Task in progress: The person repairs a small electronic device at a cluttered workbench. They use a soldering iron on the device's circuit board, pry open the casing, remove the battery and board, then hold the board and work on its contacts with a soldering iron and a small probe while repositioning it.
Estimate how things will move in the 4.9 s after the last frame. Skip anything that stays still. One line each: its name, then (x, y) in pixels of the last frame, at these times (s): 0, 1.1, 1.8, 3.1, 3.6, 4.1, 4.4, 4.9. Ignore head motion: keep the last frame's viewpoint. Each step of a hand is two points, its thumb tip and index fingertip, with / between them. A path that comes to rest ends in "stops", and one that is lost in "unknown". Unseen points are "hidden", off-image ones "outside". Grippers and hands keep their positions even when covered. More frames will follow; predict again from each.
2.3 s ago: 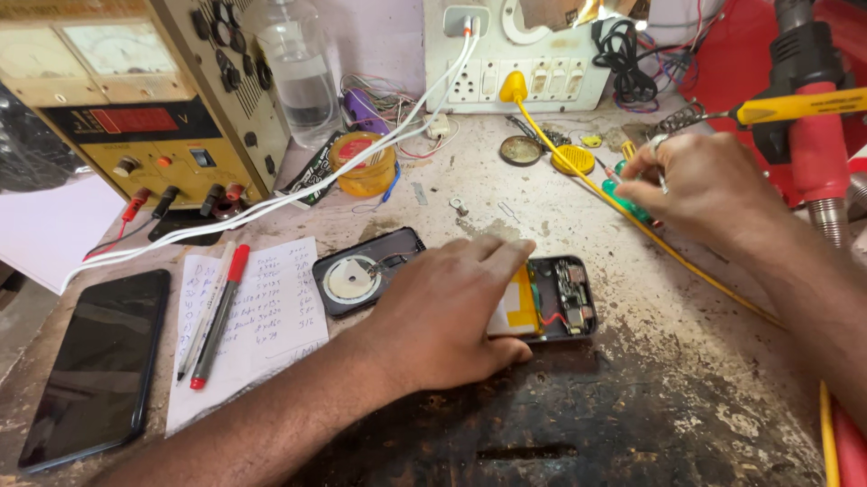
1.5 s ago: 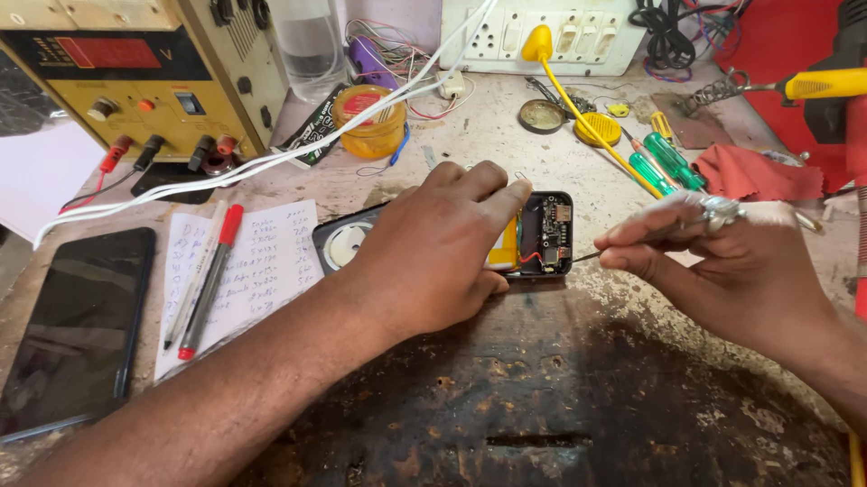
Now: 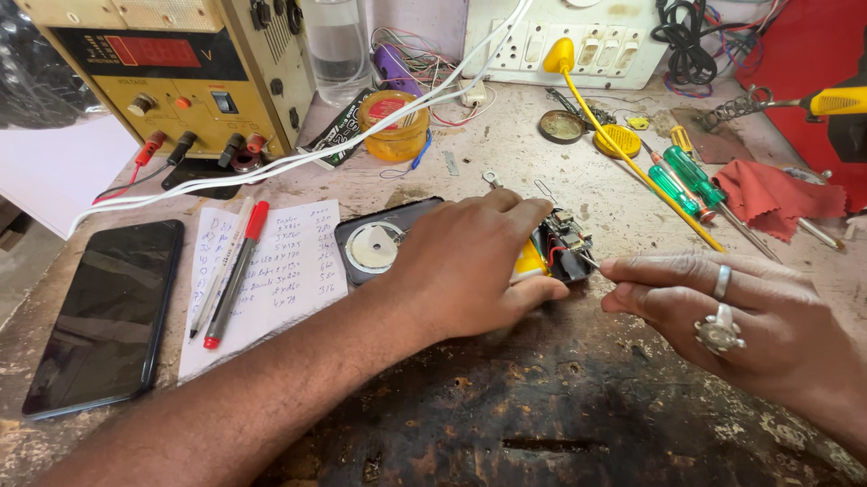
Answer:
small black circuit board: (569, 237) (542, 187) (569, 182) (616, 237) (615, 236) (608, 239) stops
yellow-edged pouch battery: (527, 261) hidden (528, 276) (556, 309) (562, 307) (552, 306) stops
dark plastic casing shell: (549, 257) (533, 278) (714, 171) (737, 180) stops
thin metal probe tool: (603, 268) (595, 305) (715, 215) (757, 255) (759, 256) (749, 253) (762, 254) (747, 269)
left hand: (566, 297)/(541, 205) (518, 193)/(525, 188) (540, 177)/(560, 195) (580, 248)/(613, 190) (569, 250)/(610, 193) (603, 280)/(596, 184) (603, 277)/(603, 186) (599, 273)/(595, 186)
right hand: (647, 315)/(629, 302) (590, 321)/(580, 297) (700, 211)/(729, 202) (671, 258)/(637, 233) (670, 258)/(637, 234) (662, 260)/(628, 234) (663, 267)/(632, 236) (656, 284)/(632, 243)

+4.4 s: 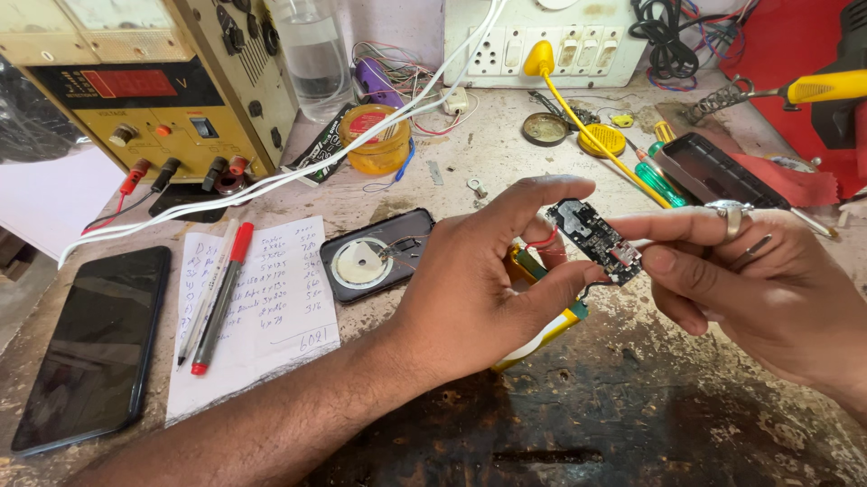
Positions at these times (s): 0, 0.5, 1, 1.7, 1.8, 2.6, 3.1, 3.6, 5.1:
small black circuit board: (596, 241) (594, 240) (595, 241) (592, 240) (591, 241) (593, 243) (590, 240) (593, 238) (548, 295)
yellow-edged pouch battery: (540, 311) (539, 314) (539, 313) (541, 314) (540, 314) (541, 314) (538, 314) (537, 313) (482, 367)
thin metal probe tool: (756, 246) (743, 262) (744, 261) (741, 261) (739, 261) (734, 257) (726, 257) (728, 259) (672, 244)
left hand: (593, 279)/(587, 188) (588, 276)/(579, 188) (592, 277)/(580, 188) (595, 279)/(581, 185) (593, 278)/(583, 186) (595, 279)/(583, 195) (591, 278)/(582, 186) (590, 278)/(580, 185) (551, 307)/(538, 260)
right hand: (657, 264)/(625, 234) (652, 281)/(626, 241) (655, 284)/(625, 239) (649, 282)/(621, 236) (650, 281)/(621, 237) (645, 279)/(620, 237) (643, 277)/(620, 234) (644, 274)/(621, 234) (665, 238)/(626, 279)

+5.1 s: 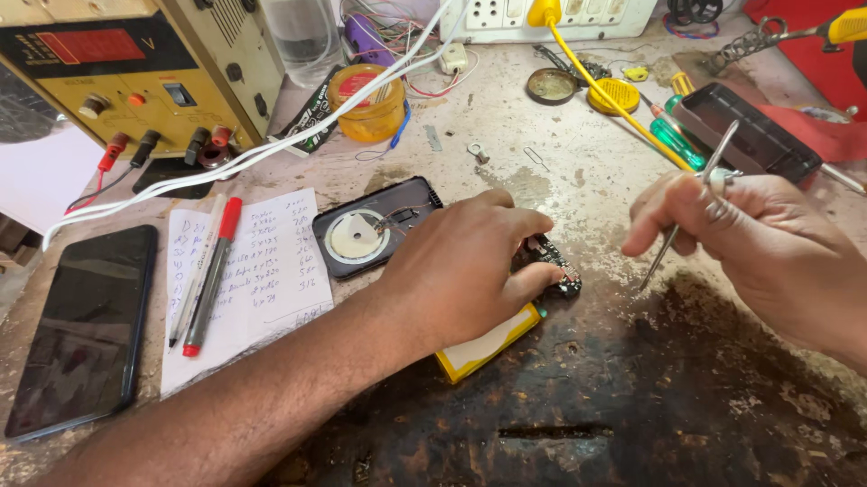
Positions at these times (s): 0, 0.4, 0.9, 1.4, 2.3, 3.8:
small black circuit board: (555, 265) (580, 290) (576, 269) (577, 272) (579, 280) (576, 287)
yellow-edged pouch battery: (488, 340) (532, 325) (536, 305) (539, 299) (522, 289) (519, 289)
thin metal probe tool: (687, 207) (676, 228) (694, 229) (667, 236) (690, 305) (691, 305)
left hand: (558, 277)/(544, 229) (565, 296)/(580, 251) (585, 335)/(557, 188) (573, 320)/(561, 190) (550, 316)/(574, 189) (552, 329)/(584, 220)
right hand: (680, 201)/(637, 246) (632, 260)/(611, 264) (642, 278)/(628, 268) (632, 285)/(620, 273) (639, 330)/(626, 320) (626, 329)/(627, 321)

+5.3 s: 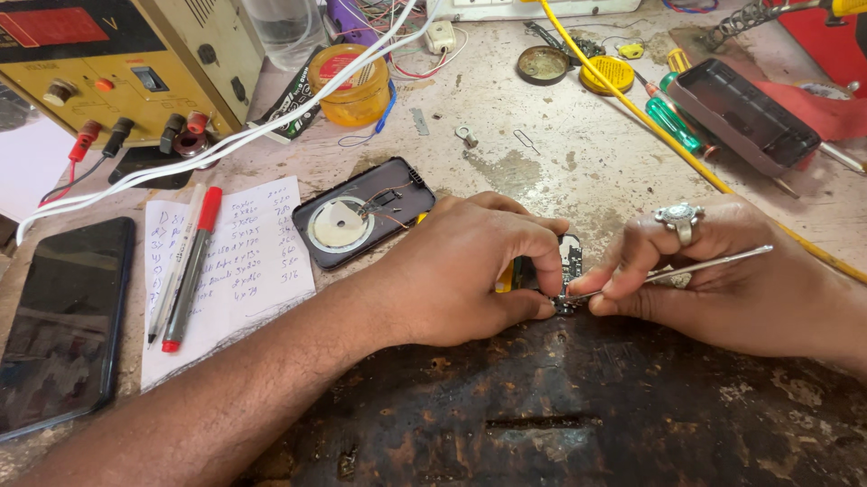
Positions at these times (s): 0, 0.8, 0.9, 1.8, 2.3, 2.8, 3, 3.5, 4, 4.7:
thin metal probe tool: (671, 273) (670, 283) (673, 283) (666, 284) (649, 270) (656, 266) (658, 272) stops

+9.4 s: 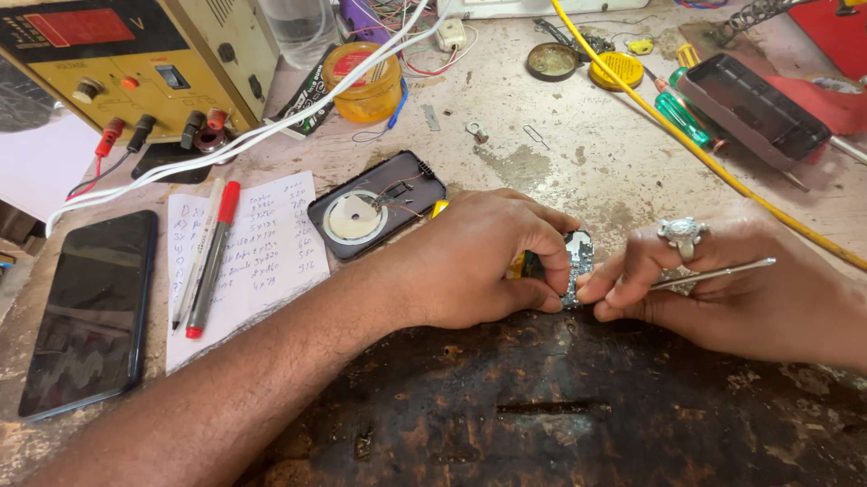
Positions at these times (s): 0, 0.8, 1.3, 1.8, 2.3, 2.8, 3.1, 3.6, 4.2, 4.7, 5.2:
thin metal probe tool: (675, 281) (672, 277) (702, 217) (670, 208) (666, 225) (666, 239) (668, 222) (665, 218) (672, 213) (672, 216) (662, 199)
left hand: (551, 311)/(544, 292) (548, 311)/(545, 296) (554, 310)/(556, 237) (585, 331)/(558, 229) (573, 337)/(560, 230) (570, 337)/(556, 230) (570, 338)/(559, 236) (563, 340)/(564, 235) (563, 343)/(566, 240) stops
right hand: (625, 309)/(623, 309) (625, 306)/(621, 302) (625, 250)/(638, 245) (610, 237)/(614, 238) (609, 245)/(607, 244) (609, 250)/(608, 251) (613, 245)/(612, 248) (603, 242)/(605, 246) (613, 243)/(620, 243) (616, 247)/(622, 248) (603, 236)/(603, 238)

